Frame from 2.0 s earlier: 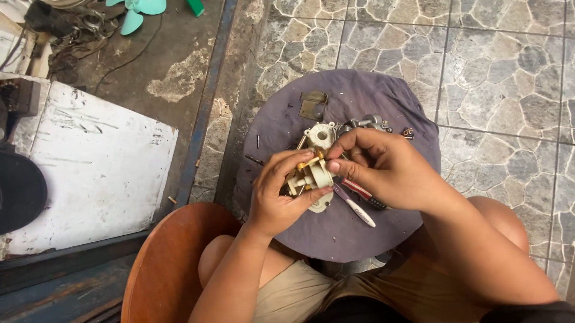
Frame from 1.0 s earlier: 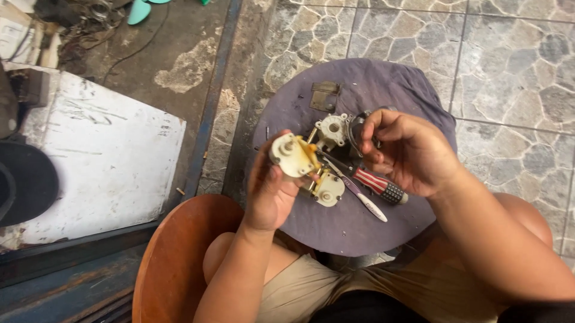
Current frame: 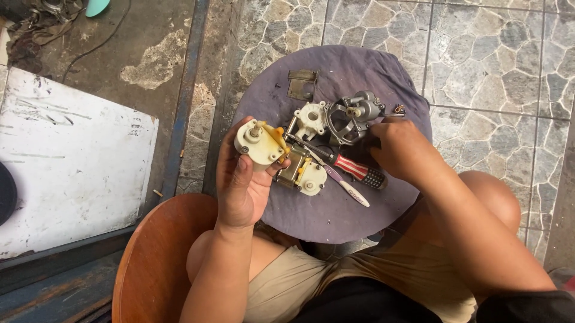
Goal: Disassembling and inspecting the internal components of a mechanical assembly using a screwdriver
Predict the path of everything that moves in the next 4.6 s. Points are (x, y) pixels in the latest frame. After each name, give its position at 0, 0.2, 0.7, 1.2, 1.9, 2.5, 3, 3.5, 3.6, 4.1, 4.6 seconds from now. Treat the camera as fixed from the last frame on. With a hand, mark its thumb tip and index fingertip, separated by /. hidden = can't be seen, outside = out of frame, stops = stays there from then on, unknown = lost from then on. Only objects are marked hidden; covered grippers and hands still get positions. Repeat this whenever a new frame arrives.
cream plastic gearbox with yellow bracket: (261, 144) (263, 142) (264, 142) (287, 136) (299, 156) (250, 138) (247, 139) (229, 136) (231, 135) (229, 136) (255, 139)
screwdriver with stars-and-stripes handle: (341, 162) (341, 162) (341, 162) (341, 162) (341, 162) (341, 162) (324, 159) (317, 142) (305, 152) (311, 148) (329, 117)
small metal screw: hidden hidden hidden (324, 137) (299, 131) hidden hidden hidden hidden hidden hidden
left hand: (242, 158)/(246, 117) (244, 157)/(248, 117) (245, 157)/(247, 119) (269, 157)/(275, 121) (297, 173)/(291, 137) (234, 146)/(239, 120) (231, 141)/(230, 125) (218, 134)/(217, 121) (222, 135)/(217, 115) (204, 135)/(229, 117) (272, 156)/(238, 122)
right hand: (377, 149)/(375, 144) (376, 150)/(374, 141) (378, 147)/(376, 141) (330, 142)/(325, 132) (317, 180)/(301, 131) (352, 172)/(351, 160) (346, 187)/(357, 167) (343, 156)/(327, 147) (332, 162)/(317, 158) (338, 158)/(325, 155) (353, 137)/(346, 130)

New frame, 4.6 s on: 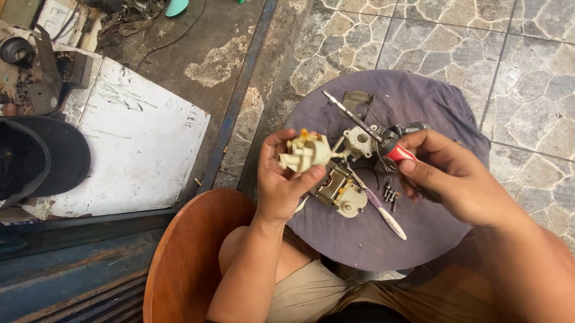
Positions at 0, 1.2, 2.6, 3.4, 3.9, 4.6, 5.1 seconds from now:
cream plastic gearbox with yellow bracket: (306, 153) (298, 153) (315, 160) (332, 179) (328, 181) (325, 184) (328, 172)
screwdriver with stars-and-stripes handle: (390, 147) (372, 176) (385, 195) stops
small metal screw: hidden hidden hidden (356, 160) (344, 165) (339, 170) (364, 152)
left hand: (320, 172)/(293, 135) (302, 166)/(283, 138) (298, 164)/(307, 135) (332, 172)/(328, 162) (344, 171)/(339, 162) (339, 177)/(335, 167) (325, 183)/(320, 145)
right hand: (405, 166)/(398, 158) (383, 195)/(383, 196) (432, 187)/(440, 181) (362, 157)/(357, 151) (349, 168)/(345, 156) (338, 175)/(338, 171) (367, 157)/(365, 146)

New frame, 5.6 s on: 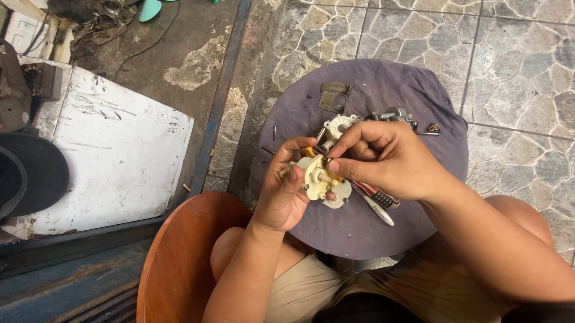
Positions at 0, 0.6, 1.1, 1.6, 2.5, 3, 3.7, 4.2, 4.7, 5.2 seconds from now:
cream plastic gearbox with yellow bracket: (316, 176) (317, 175) (318, 178) (319, 174) (319, 168) (319, 167) (319, 166) (322, 166) (321, 162) (289, 146)
left hand: (297, 169)/(312, 143) (314, 181)/(315, 160) (316, 181)/(315, 159) (333, 200)/(318, 164) (343, 186)/(318, 170) (341, 182)/(317, 166) (341, 180)/(319, 165) (343, 179)/(321, 166) (337, 172)/(328, 167) (267, 153)/(281, 122)
right hand: (331, 172)/(334, 158) (336, 164)/(337, 161) (340, 165)/(341, 163) (338, 171)/(341, 162) (338, 165)/(338, 165) (339, 169)/(338, 163) (336, 166)/(338, 164) (338, 168)/(337, 163) (334, 167)/(344, 173) (368, 160)/(355, 168)

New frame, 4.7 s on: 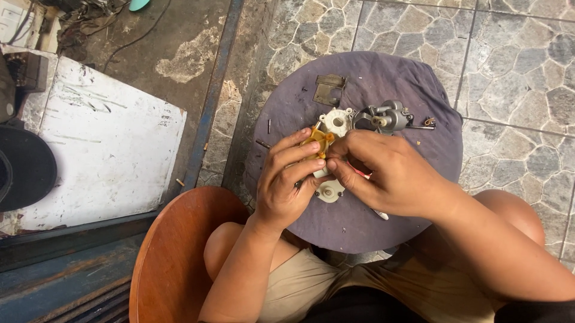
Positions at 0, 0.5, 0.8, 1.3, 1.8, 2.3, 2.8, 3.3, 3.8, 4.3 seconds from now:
cream plastic gearbox with yellow bracket: (316, 156) (284, 140) (280, 139) (297, 136) (296, 140) (301, 141) (296, 143) (303, 146) stops
small metal screw: hidden hidden hidden hidden (327, 153) (333, 143) (333, 144) (327, 151) (324, 150) (330, 147)
left hand: (332, 167)/(324, 161) (261, 147)/(275, 116) (250, 135)/(285, 113) (268, 132)/(316, 130) (267, 134)/(302, 117) (281, 149)/(296, 119) (290, 165)/(286, 121) (306, 168)/(290, 123) (312, 167)/(288, 124) (313, 170)/(290, 124)
right hand: (330, 162)/(340, 168) (364, 155)/(351, 163) (342, 173)/(334, 169) (312, 182)/(299, 174) (331, 157)/(351, 151) (346, 142)/(335, 137) (339, 154)/(335, 140) (336, 155)/(323, 145) (330, 159)/(328, 145) (338, 153)/(351, 156)

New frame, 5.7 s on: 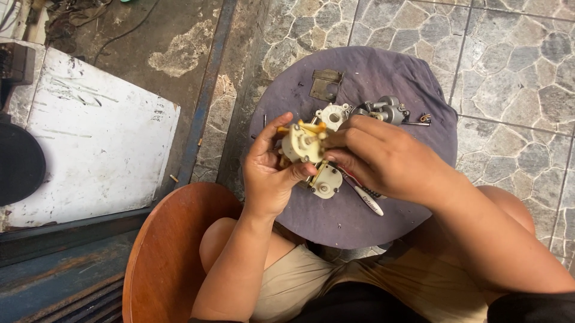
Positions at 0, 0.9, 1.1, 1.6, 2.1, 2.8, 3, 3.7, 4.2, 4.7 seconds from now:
cream plastic gearbox with yellow bracket: (303, 144) (298, 141) (299, 143) (300, 141) (302, 140) (304, 142) (305, 141) (308, 142) (280, 126) (284, 129)
left hand: (312, 169)/(289, 118) (309, 165)/(281, 115) (313, 169)/(282, 116) (308, 164)/(286, 113) (305, 165)/(289, 113) (310, 166)/(292, 115) (310, 164)/(294, 113) (316, 165)/(292, 115) (259, 140)/(285, 106) (272, 148)/(273, 107)
right hand: (330, 161)/(337, 149) (328, 154)/(332, 139) (327, 155)/(331, 143) (332, 156)/(323, 139) (336, 153)/(321, 146) (336, 159)/(332, 146) (340, 156)/(330, 145) (333, 156)/(346, 156) (308, 172)/(306, 162) (288, 180)/(293, 175)

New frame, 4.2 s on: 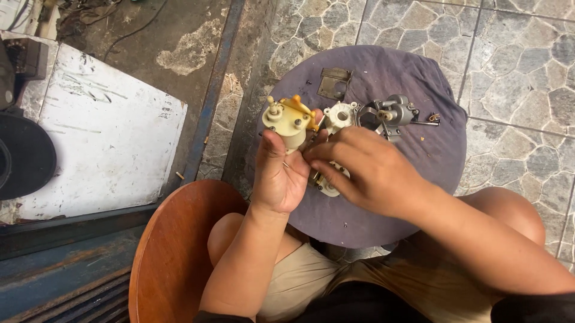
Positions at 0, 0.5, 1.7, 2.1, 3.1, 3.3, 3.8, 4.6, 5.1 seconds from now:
cream plastic gearbox with yellow bracket: (288, 122) (293, 124) (301, 131) (300, 133) (303, 134) (304, 135) (307, 139) (307, 142) (310, 144)
small metal screw: hidden hidden (348, 120) (351, 123) (330, 138) stops
left hand: (268, 135)/(294, 103) (281, 143)/(282, 103) (295, 149)/(296, 111) (299, 152)/(292, 109) (301, 154)/(291, 112) (305, 158)/(290, 113) (313, 165)/(292, 119) (321, 166)/(293, 127) (324, 169)/(296, 128)
right hand: (317, 168)/(314, 157) (296, 176)/(301, 172) (349, 134)/(346, 109) (351, 130)/(355, 119) (337, 146)/(334, 135) (336, 142)/(339, 134) (337, 142)/(335, 133) (337, 142)/(338, 133) (337, 144)/(342, 135)

